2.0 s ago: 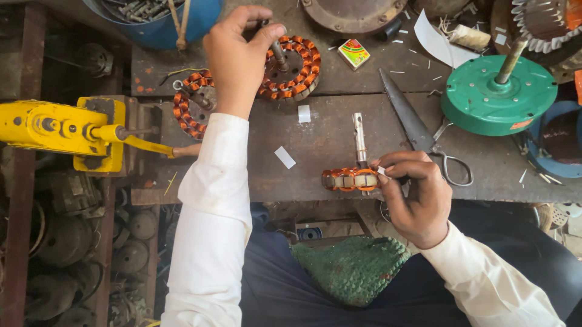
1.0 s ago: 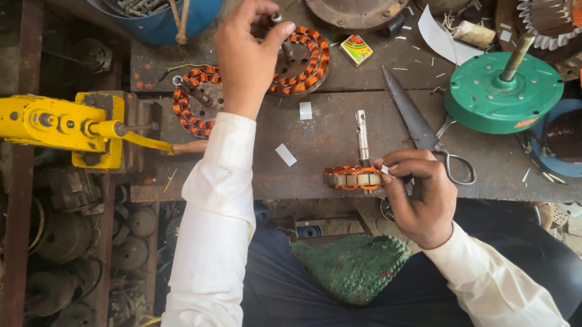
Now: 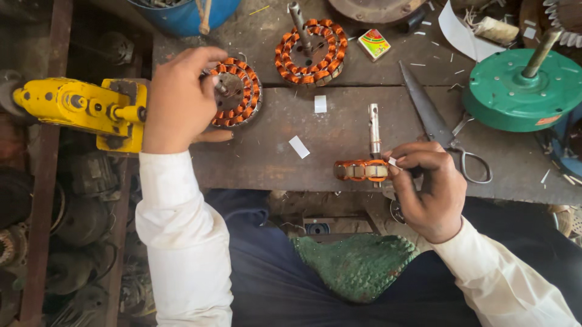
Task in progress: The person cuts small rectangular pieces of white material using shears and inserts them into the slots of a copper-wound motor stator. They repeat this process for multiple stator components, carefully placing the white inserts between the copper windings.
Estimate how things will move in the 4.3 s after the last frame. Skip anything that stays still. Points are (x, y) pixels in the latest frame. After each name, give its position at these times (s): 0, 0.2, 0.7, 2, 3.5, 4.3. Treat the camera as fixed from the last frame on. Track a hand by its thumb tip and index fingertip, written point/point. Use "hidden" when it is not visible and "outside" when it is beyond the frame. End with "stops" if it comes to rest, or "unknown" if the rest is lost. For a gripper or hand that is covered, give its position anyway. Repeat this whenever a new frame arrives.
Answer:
copper-wound stator with shaft: (229, 93) (232, 92) (231, 91) (236, 89) (241, 82) (241, 82)
copper-wound stator with shaft: (366, 170) (366, 170) (365, 170) (364, 171) (368, 170) (396, 166)
small white insert piece: (392, 161) (393, 161) (392, 161) (392, 162) (397, 160) (403, 183)
left hand: (212, 73)/(221, 55) (220, 70)/(223, 54) (217, 59)/(213, 48) (234, 64)/(217, 58) (228, 45)/(202, 24) (385, 181)/(386, 159)
right hand: (396, 165)/(409, 160) (395, 165)/(409, 161) (396, 165)/(410, 161) (394, 165)/(409, 161) (401, 163)/(415, 157) (405, 189)/(413, 187)

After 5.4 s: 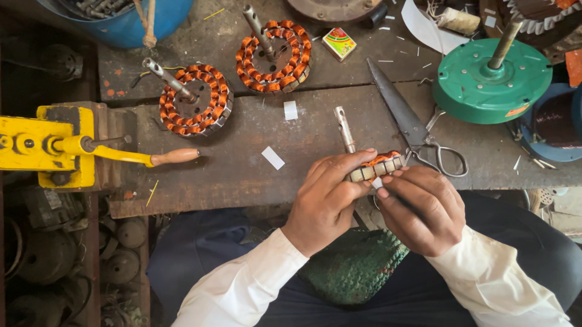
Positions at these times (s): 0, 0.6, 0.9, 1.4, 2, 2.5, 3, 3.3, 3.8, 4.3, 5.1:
small white insert piece: (377, 183) (377, 183) (377, 183) (377, 183) (378, 182) (378, 182) (381, 181) (380, 182) (383, 183) (386, 179) (389, 177)
left hand: (360, 191)/(365, 185) (355, 189)/(361, 186) (354, 189)/(362, 186) (354, 190)/(363, 185) (353, 189)/(364, 185) (356, 190)/(365, 185) (368, 193)/(374, 182) (371, 193)/(371, 184) (373, 193)/(373, 179) (372, 190)/(378, 181) (377, 190)/(382, 181)
right hand: (382, 186)/(382, 188) (380, 186)/(382, 189) (381, 187)/(381, 188) (380, 187)/(382, 189) (379, 189)/(383, 189) (380, 187)/(385, 187) (387, 190)/(388, 185) (387, 194)/(389, 186) (389, 192)/(391, 183) (393, 185)/(394, 178) (395, 185)/(399, 175)

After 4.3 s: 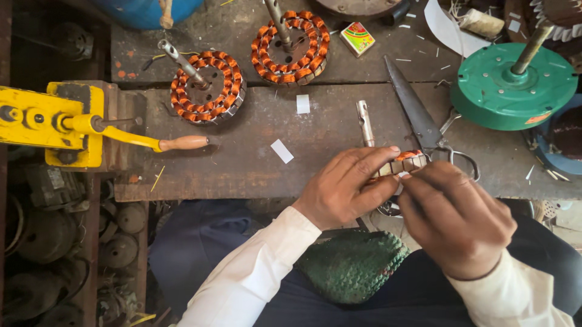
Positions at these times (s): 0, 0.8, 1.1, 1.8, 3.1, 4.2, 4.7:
copper-wound stator with shaft: (396, 165) (397, 164) (398, 165) (396, 161) (371, 151) (381, 156) (371, 160)
small white insert piece: (403, 174) (406, 173) (406, 174) (409, 166) (379, 146) hidden (388, 168)
left hand: (386, 186)/(394, 177) (390, 186)/(397, 177) (391, 187)/(400, 178) (400, 179)/(393, 176) (376, 160)/(349, 131) (385, 166)/(378, 138) (380, 177)/(364, 139)
right hand: (410, 182)/(412, 174) (411, 182)/(417, 171) (411, 182)/(418, 173) (413, 175)/(410, 180) (401, 162)/(408, 138) (406, 168)/(400, 156) (394, 178)/(400, 159)

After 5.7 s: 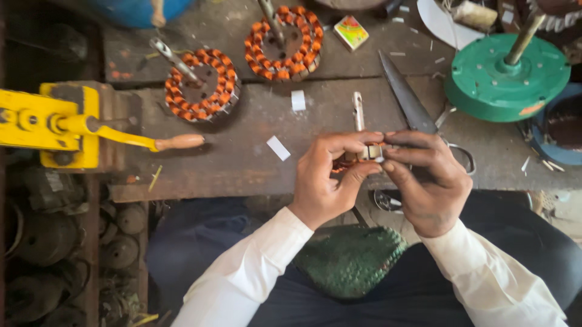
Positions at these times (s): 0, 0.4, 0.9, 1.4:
copper-wound stator with shaft: (366, 153) (370, 168) (369, 184) (368, 187)
small white insert piece: (379, 158) (391, 167) hidden hidden
left hand: (380, 166)/(356, 143) (388, 202)/(363, 142) (396, 216)/(378, 159) (396, 211)/(376, 165)
right hand: (386, 163)/(394, 154) (381, 184)/(395, 148) (368, 191)/(387, 166) (369, 184)/(386, 172)

